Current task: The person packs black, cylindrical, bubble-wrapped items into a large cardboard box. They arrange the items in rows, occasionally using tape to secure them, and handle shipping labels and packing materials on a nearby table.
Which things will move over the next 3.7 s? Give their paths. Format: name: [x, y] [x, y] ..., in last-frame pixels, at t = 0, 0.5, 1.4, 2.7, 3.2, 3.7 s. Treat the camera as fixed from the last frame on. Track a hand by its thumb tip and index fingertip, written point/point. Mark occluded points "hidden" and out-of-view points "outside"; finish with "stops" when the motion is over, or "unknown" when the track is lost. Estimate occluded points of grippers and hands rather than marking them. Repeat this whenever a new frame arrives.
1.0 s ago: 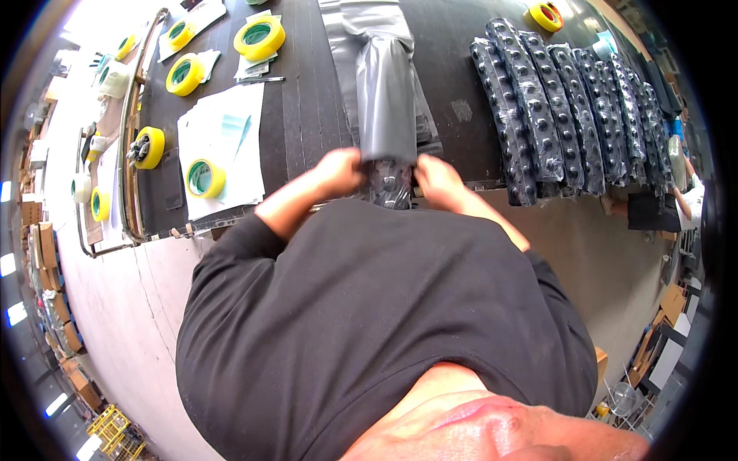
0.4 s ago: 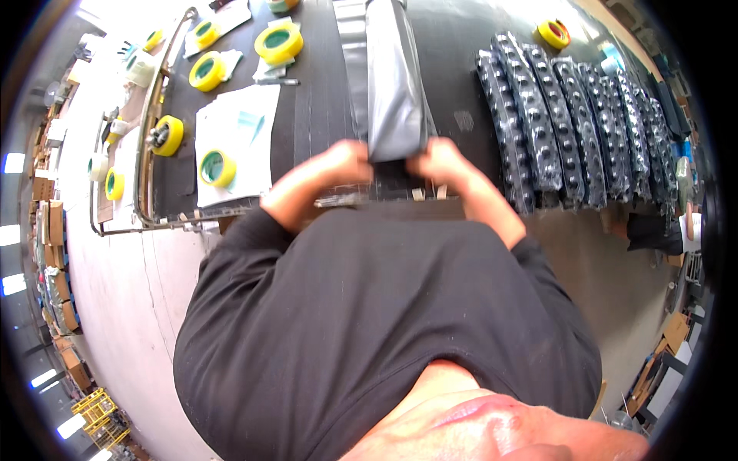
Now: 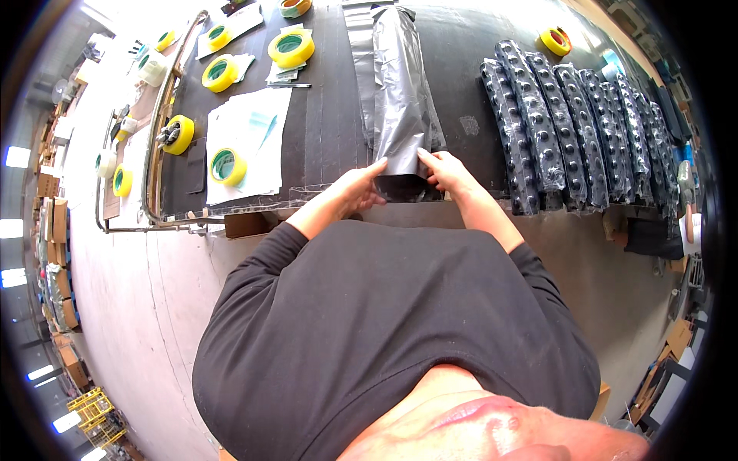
gray plastic mailer bag: [400, 98] [408, 112] [407, 124] [400, 72] [416, 60] [463, 107]
left hand: [384, 167]/[386, 183] [389, 181]/[390, 185] [389, 201]/[389, 201] [383, 122]/[377, 125] [423, 110]/[426, 112] [401, 126]/[405, 109]
right hand: [417, 151]/[426, 161] [425, 170]/[426, 172] [397, 203]/[402, 200] [430, 105]/[435, 112] [425, 100]/[449, 97] [523, 146]/[551, 124]

